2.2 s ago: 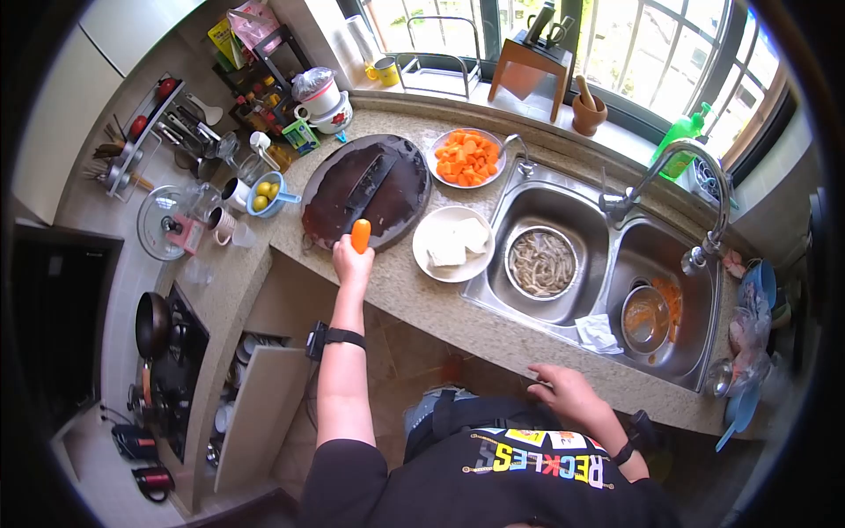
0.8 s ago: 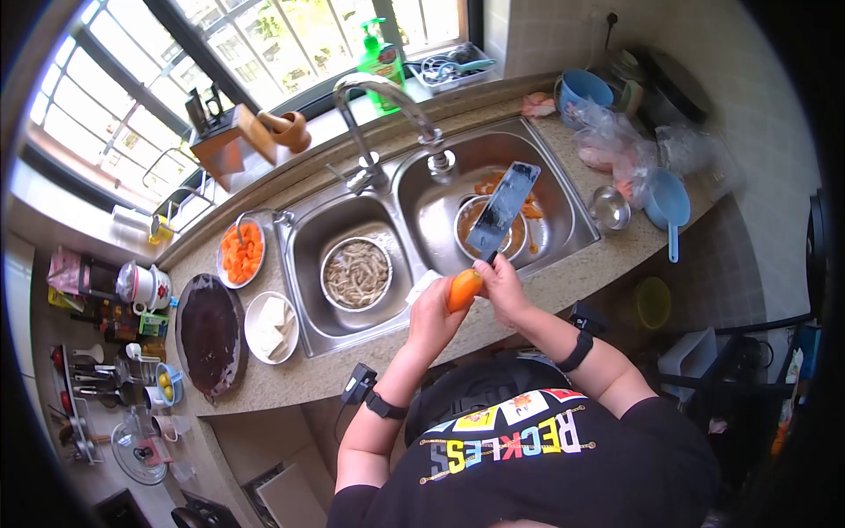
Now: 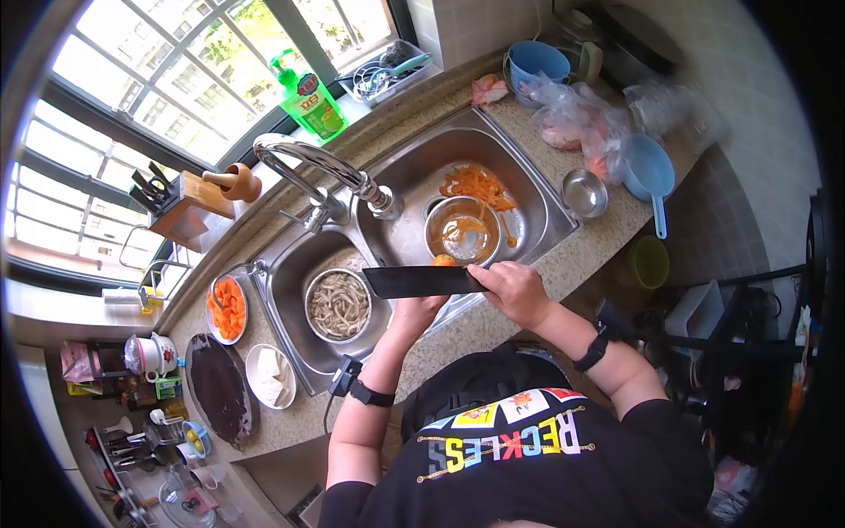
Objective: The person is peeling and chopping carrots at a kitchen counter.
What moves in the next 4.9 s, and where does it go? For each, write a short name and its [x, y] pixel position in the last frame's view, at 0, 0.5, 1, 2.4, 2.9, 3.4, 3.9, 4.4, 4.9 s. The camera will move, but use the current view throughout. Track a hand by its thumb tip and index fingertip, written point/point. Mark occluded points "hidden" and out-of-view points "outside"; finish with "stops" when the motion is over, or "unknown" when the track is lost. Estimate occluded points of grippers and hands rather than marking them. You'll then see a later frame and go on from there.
black cleaver: [429, 281] [446, 295] [448, 262] [273, 442] [223, 432] [220, 413] [215, 419] [212, 403] [211, 409]
peeled carrot: [441, 265] [445, 282] [454, 281] [279, 467] [226, 443] [215, 414] [215, 418] stops
left hand: [447, 282]/[446, 279] [462, 300]/[457, 311] [470, 290]/[461, 276] [282, 468]/[273, 462] [233, 447]/[221, 441] [219, 418]/[209, 410] [219, 422]/[210, 416] stops
right hand: [482, 286]/[473, 265] [495, 289]/[487, 274] [495, 280]/[500, 275] [302, 458]/[306, 457] [245, 445]/[245, 438] [236, 428]/[237, 422] [229, 434]/[230, 431] [226, 418]/[229, 415] [224, 423]/[226, 420]

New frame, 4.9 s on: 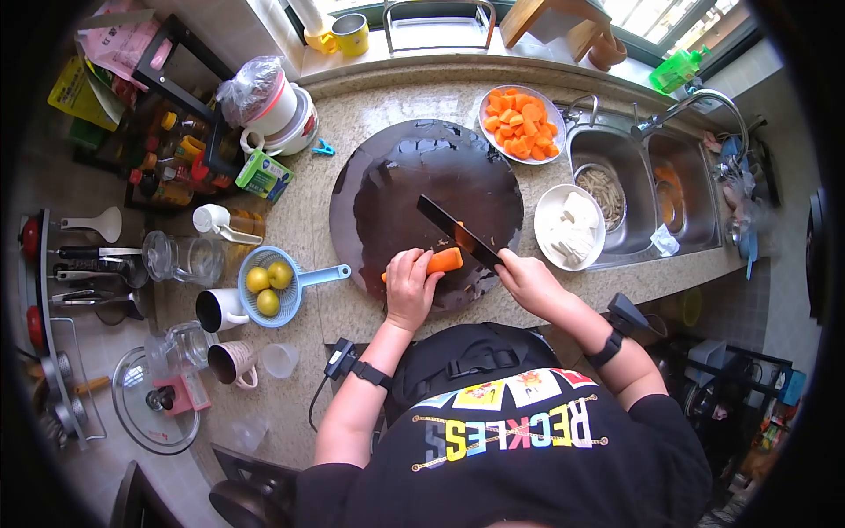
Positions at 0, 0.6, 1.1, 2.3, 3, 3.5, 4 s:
black cleaver: [461, 234] [435, 240] [449, 227] [447, 233] [422, 231] [442, 231] [443, 252]
right hand: [498, 265]/[507, 260] [484, 269]/[488, 262] [487, 260]/[496, 255] [485, 266]/[494, 260] [460, 261]/[468, 258] [479, 259]/[489, 255] [484, 278]/[493, 272]

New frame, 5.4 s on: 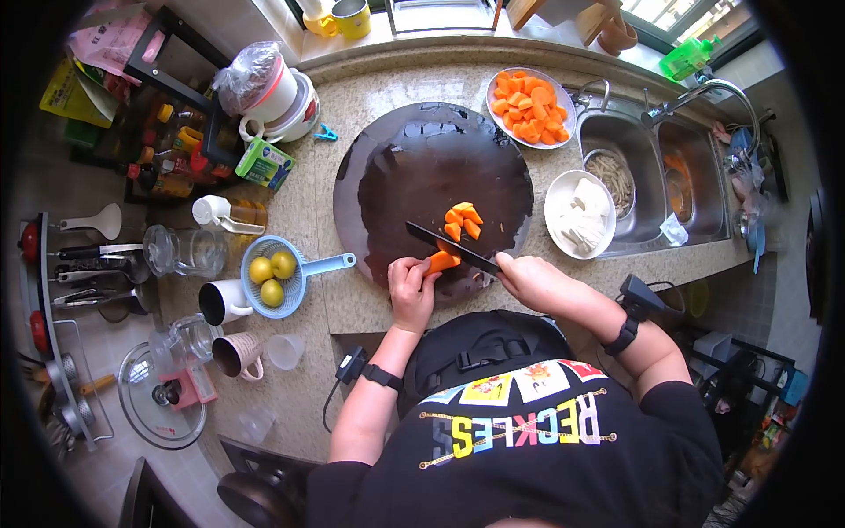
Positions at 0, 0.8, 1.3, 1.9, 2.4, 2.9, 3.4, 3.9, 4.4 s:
black cleaver: [453, 248] [453, 222] [447, 246] [433, 213] [452, 251] [412, 241] [447, 232] [450, 256] [411, 241]
peeled carrot: [438, 261] [438, 253] [434, 255] [432, 243] [435, 260] [435, 261] [435, 255] [433, 263] [431, 263]
right hand: [500, 274]/[507, 267] [493, 253]/[503, 247] [497, 269]/[506, 263] [472, 245]/[481, 239] [498, 275]/[506, 267] [466, 266]/[469, 259] [488, 262]/[498, 254] [498, 278]/[505, 269] [462, 264]/[466, 257]

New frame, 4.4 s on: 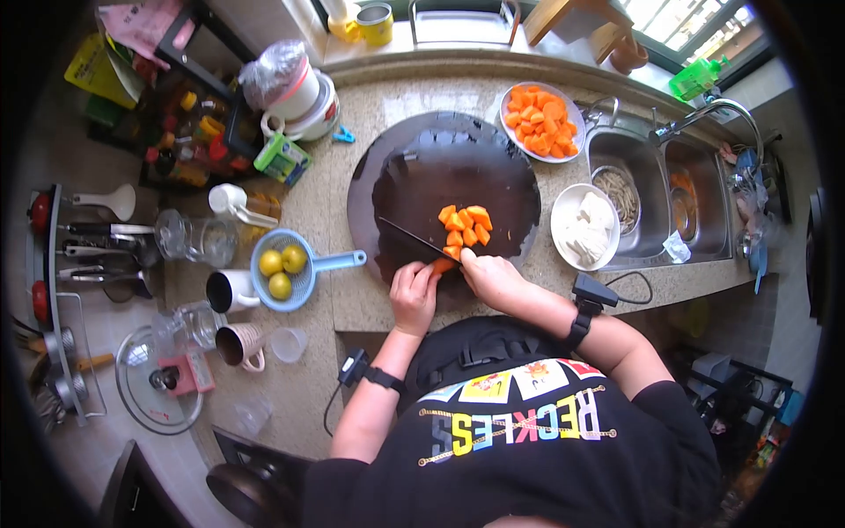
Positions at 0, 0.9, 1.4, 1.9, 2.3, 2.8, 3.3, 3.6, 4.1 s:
black cleaver: [421, 243] [453, 255] [428, 231] [452, 251] [447, 259] [426, 249] [527, 235] [500, 249] [489, 244]
bunch of carrot chunks: [463, 227] [463, 227] [463, 227] [463, 227] [463, 227] [463, 227] [469, 225] [470, 220] [465, 206]
left hand: [434, 272]/[431, 265] [428, 266]/[427, 261] [428, 262]/[425, 257] [431, 268]/[429, 261] [427, 266]/[427, 263] [427, 264]/[427, 261] [477, 239]/[448, 209] [497, 226]/[480, 195] [478, 208]/[470, 192]
right hand: [469, 268]/[474, 261] [499, 279]/[506, 273] [463, 258]/[473, 252] [489, 278]/[499, 272] [495, 287]/[500, 279] [470, 270]/[478, 265] [533, 266]/[531, 264] [509, 275]/[506, 277] [489, 268]/[490, 270]

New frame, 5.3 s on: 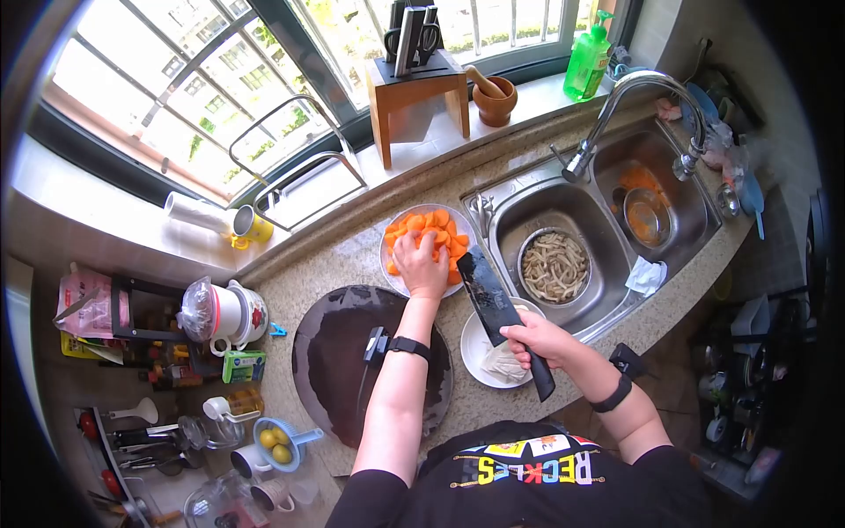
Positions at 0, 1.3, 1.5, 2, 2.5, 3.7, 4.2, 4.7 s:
black cleaver: [491, 301] [397, 363] [393, 356] [380, 361] stops
blue colander with yellow fruit: [277, 444] [277, 444] [277, 444] [277, 444] [276, 446] [266, 369] [278, 298] [281, 299]
left hand: [442, 246]/[435, 235] [359, 446]/[357, 441] [340, 459]/[337, 453] [330, 452]/[327, 445] [337, 468]/[336, 464] [343, 463]/[343, 457] [332, 468]/[331, 463] [332, 463]/[331, 458]
right hand: [504, 330]/[506, 325] [394, 404]/[398, 399] [392, 406]/[397, 394] [376, 414]/[376, 398] [317, 450]/[299, 435] [298, 411]/[309, 405] [275, 330]/[289, 324] [264, 393]/[273, 374]

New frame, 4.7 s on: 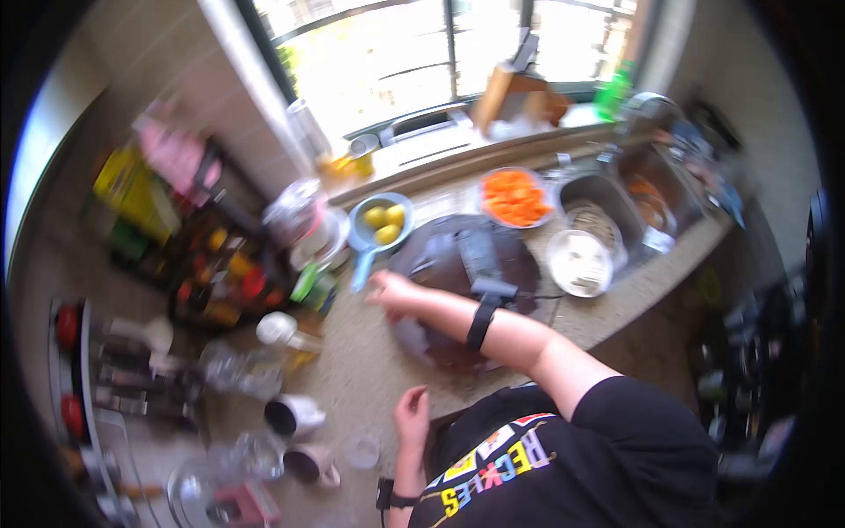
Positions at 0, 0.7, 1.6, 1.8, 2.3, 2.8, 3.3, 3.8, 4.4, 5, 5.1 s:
large steel bowl: [651, 211] [651, 211] [651, 211] [651, 211] [652, 212] [632, 228] [649, 218] [673, 189] [657, 213] [640, 212] [638, 204]
left hand: [425, 392]/[424, 386] [548, 351]/[549, 346] [670, 233]/[667, 229] [646, 200]/[639, 192] [615, 183]/[602, 177] [649, 208]/[642, 200] [612, 173]/[598, 168] [609, 160]/[595, 156] [610, 159]/[599, 156] [633, 185]/[619, 181] [644, 186]/[634, 187]
right hand: [364, 298]/[372, 284] [585, 371]/[581, 352] [722, 322]/[720, 313] [720, 281]/[721, 277] [675, 212]/[674, 209] [659, 222]/[663, 218] [672, 207]/[667, 202] [693, 185]/[686, 170] [682, 200]/[677, 197] [672, 203]/[666, 199] [672, 194]/[665, 189]

